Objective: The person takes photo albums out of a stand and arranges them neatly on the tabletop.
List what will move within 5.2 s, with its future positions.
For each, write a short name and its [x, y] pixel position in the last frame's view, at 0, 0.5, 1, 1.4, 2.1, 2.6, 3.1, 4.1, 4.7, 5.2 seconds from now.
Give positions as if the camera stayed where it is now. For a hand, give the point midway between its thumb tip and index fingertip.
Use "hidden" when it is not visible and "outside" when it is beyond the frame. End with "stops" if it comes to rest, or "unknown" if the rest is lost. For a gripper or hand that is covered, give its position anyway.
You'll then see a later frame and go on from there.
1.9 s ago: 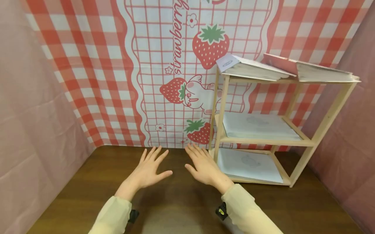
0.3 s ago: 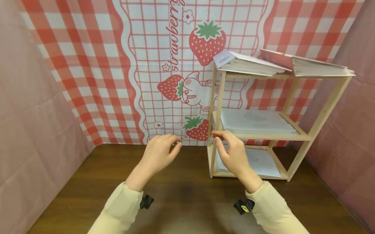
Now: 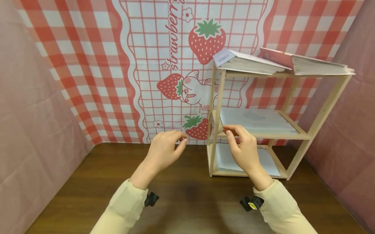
left hand: [190, 139] [199, 131] [207, 115] [212, 108] [216, 94] [219, 74] [226, 71] [226, 73] [221, 73] [216, 75]
right hand: [228, 129] [242, 119] [256, 105] [262, 98] [272, 85] [275, 79] [272, 77] [271, 77] [271, 78] [277, 76]

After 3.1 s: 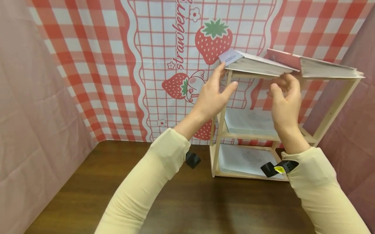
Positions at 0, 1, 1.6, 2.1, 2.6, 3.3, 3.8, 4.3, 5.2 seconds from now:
white photo album with blue spine: [255, 62] [255, 63] [252, 64] [251, 65] stops
left hand: [233, 72] [233, 73] [229, 74] [224, 75] [227, 77] [225, 83] [220, 83] [222, 83] [219, 92]
right hand: [279, 79] [279, 79] [279, 79] [285, 77] [287, 75] [285, 78] [282, 81] [282, 84] [275, 91]

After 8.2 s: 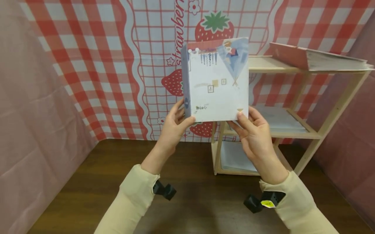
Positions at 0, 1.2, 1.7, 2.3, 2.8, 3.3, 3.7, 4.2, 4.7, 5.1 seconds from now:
white photo album with blue spine: [216, 81] [202, 97] [198, 104] [198, 112] [197, 119] [196, 125] [196, 130] [196, 134] [196, 138] [195, 142]
left hand: [193, 107] [182, 120] [179, 125] [179, 130] [178, 136] [178, 142] [179, 145] [179, 148] [180, 151] [180, 154]
right hand: [241, 109] [227, 121] [222, 126] [219, 133] [218, 139] [217, 146] [216, 149] [216, 153] [215, 156] [213, 158]

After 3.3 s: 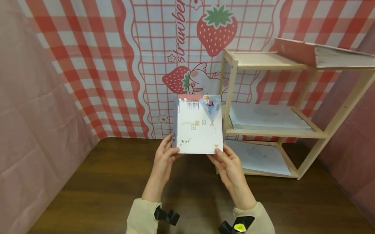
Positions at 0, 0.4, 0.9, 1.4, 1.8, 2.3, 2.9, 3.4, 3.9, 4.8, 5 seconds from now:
white photo album with blue spine: [198, 124] [198, 129] [198, 133] [197, 137] [197, 141] [197, 144] [197, 148] [197, 152] [197, 154] stops
left hand: [179, 141] [180, 145] [180, 148] [181, 151] [181, 153] [182, 155] [183, 157] [184, 159] stops
right hand: [220, 145] [219, 149] [218, 153] [217, 156] [215, 158] [214, 158] [214, 161] [214, 163] stops

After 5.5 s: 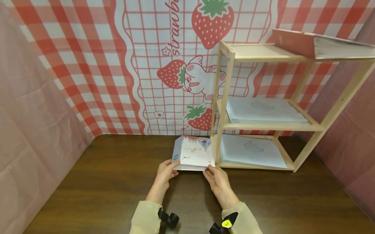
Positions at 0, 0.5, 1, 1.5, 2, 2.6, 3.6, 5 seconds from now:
left hand: [180, 160] [178, 161] [179, 161] [182, 162] [182, 163] [185, 160] [192, 157] [199, 150]
right hand: [213, 164] [212, 166] [213, 167] [213, 167] [215, 166] [224, 163] [248, 150] [268, 144]

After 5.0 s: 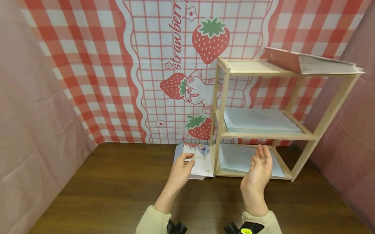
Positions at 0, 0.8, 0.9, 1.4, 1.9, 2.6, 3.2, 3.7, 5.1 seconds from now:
left hand: [198, 156] [225, 138] [227, 136] [235, 129] [243, 121] [258, 112] [266, 100] [270, 90] [298, 80]
right hand: [263, 150] [278, 136] [281, 134] [297, 125] [307, 116] [325, 103] [333, 92] [343, 82] [350, 72]

